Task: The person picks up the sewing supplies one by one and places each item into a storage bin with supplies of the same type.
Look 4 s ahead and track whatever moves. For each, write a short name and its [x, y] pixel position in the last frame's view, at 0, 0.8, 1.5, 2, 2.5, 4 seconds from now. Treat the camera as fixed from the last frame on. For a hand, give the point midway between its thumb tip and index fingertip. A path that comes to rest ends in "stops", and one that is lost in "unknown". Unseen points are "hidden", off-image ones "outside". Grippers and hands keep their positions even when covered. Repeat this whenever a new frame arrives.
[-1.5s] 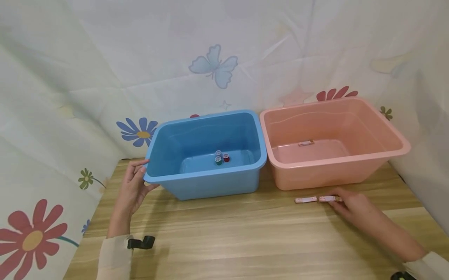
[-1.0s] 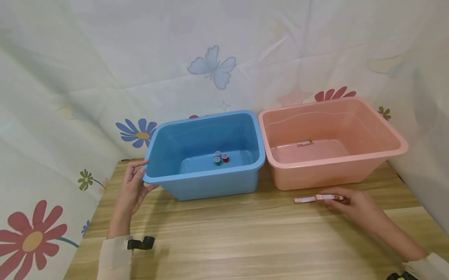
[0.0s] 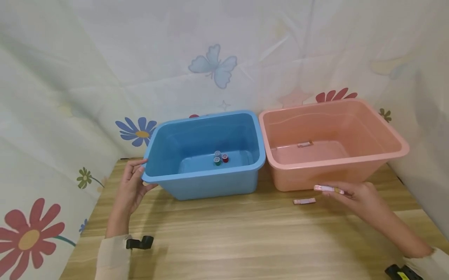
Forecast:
pink-and-white sewing tool with yellow end: [329, 189] [335, 176] [337, 166] [336, 161] [330, 154] [323, 120]
right hand: [317, 188] [322, 176] [324, 169] [324, 165] [315, 154] [313, 128]

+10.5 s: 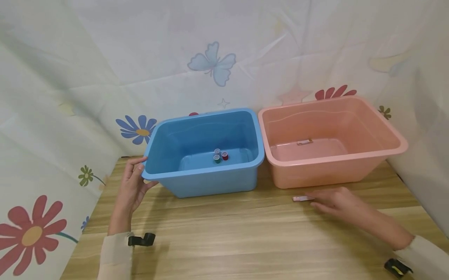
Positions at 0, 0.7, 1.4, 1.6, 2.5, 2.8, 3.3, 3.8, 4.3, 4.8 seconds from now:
right hand: [302, 199] [295, 199] [296, 196] [299, 197] [298, 199] [296, 200] [297, 198] [294, 196] [285, 198] [283, 197]

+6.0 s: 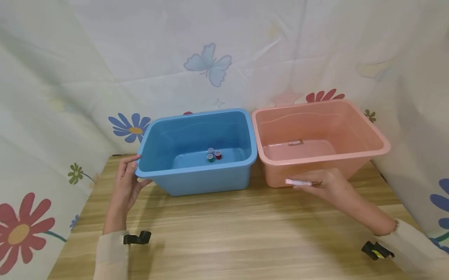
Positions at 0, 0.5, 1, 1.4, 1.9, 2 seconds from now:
pink-and-white sewing tool with reddish end: [301, 183] [306, 175] [315, 163] [316, 146] [320, 125] [321, 122]
right hand: [288, 183] [290, 171] [301, 164] [300, 149] [305, 131] [306, 127]

